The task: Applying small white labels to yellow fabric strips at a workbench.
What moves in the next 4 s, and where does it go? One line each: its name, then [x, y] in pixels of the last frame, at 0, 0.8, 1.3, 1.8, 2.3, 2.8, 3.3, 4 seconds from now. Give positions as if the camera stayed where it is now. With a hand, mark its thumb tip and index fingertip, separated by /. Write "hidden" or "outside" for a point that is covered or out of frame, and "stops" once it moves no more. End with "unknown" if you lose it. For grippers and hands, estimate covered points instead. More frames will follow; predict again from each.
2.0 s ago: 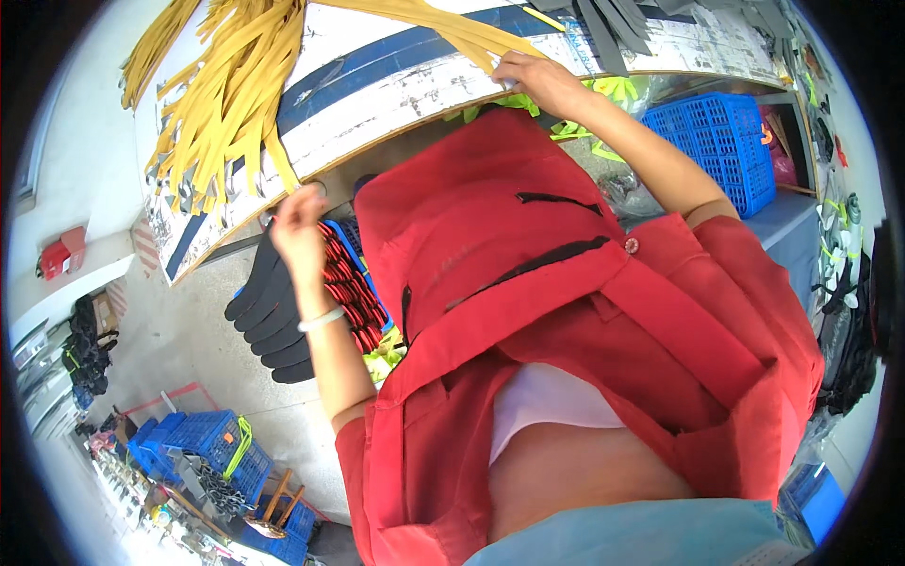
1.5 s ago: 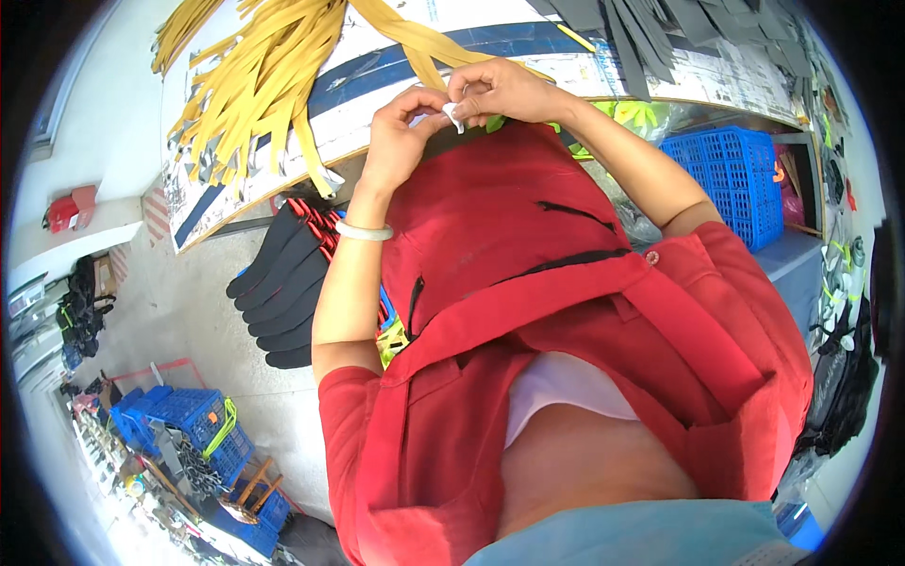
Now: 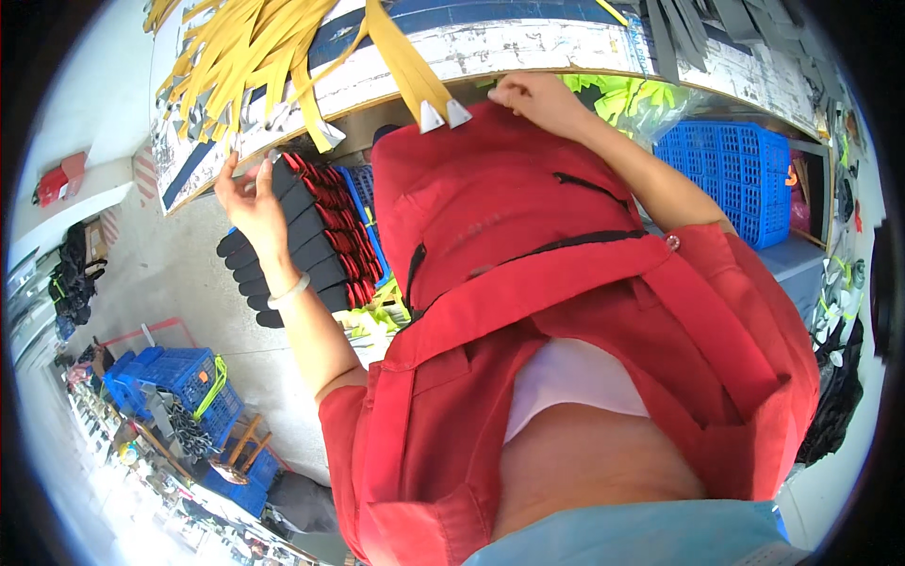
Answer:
left hand: [264, 163]/[249, 154] [429, 150]/[421, 135] [421, 135]/[420, 130] [424, 107]/[412, 93] [415, 100]/[403, 90] [336, 76]/[320, 52] [282, 117]/[281, 116] [415, 141]/[403, 121]
right hand: [492, 93]/[499, 95] [442, 125]/[437, 136] [445, 133]/[435, 120] [426, 84]/[437, 84] [425, 93]/[424, 81] [384, 50]/[373, 41] [416, 62]/[421, 75] [420, 114]/[416, 124]

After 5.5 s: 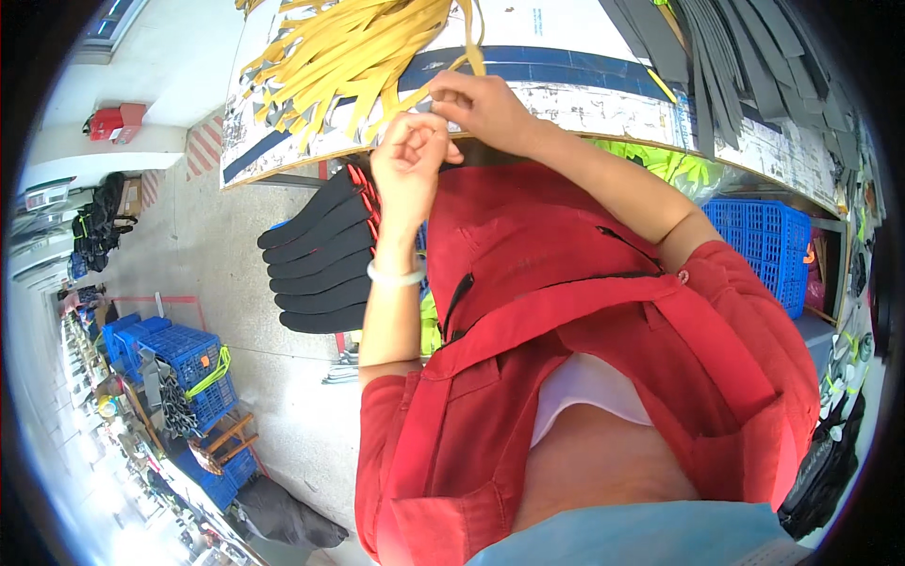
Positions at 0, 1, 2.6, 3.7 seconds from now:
tied bundle of yellow fabric strips with white labels: [361, 50] [383, 17] hidden hidden
left hand: [448, 136]/[442, 121] [407, 228]/[408, 219] [379, 189]/[381, 186] unknown
right hand: [440, 106]/[444, 98] outside unknown

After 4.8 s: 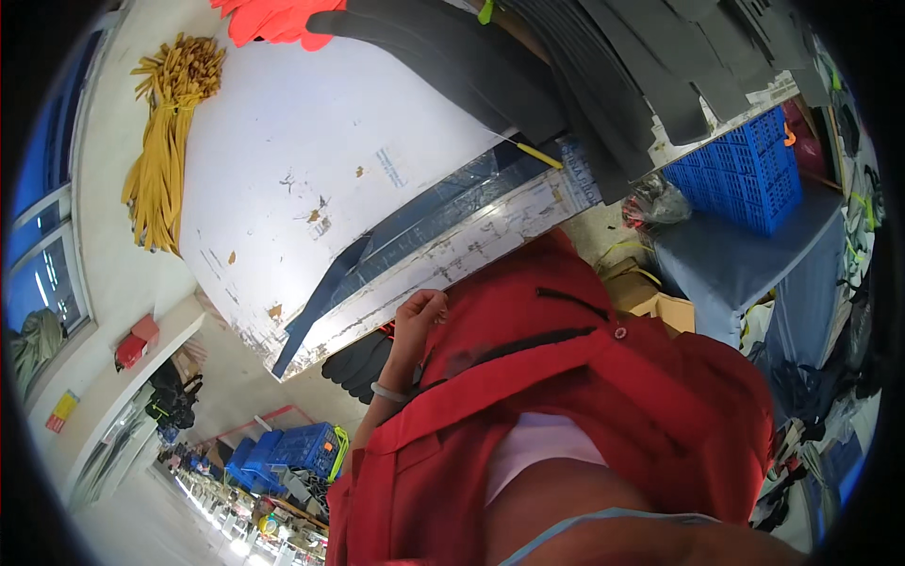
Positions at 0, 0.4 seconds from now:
left hand: [436, 293]/[443, 296] [465, 291]/[469, 294]

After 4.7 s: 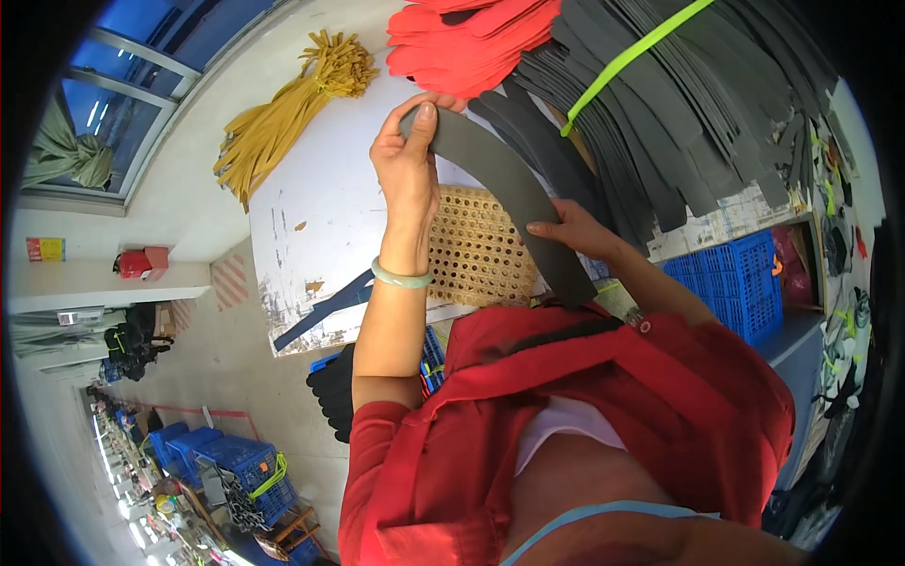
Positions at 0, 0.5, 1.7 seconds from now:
curved grey foam piece: [509, 177] [527, 198] [817, 264]
left hand: [428, 106]/[435, 94] [416, 131]/[462, 117] [604, 226]/[603, 230]
right hand: [530, 231]/[520, 219] [536, 244]/[526, 232] [761, 278]/[773, 280]

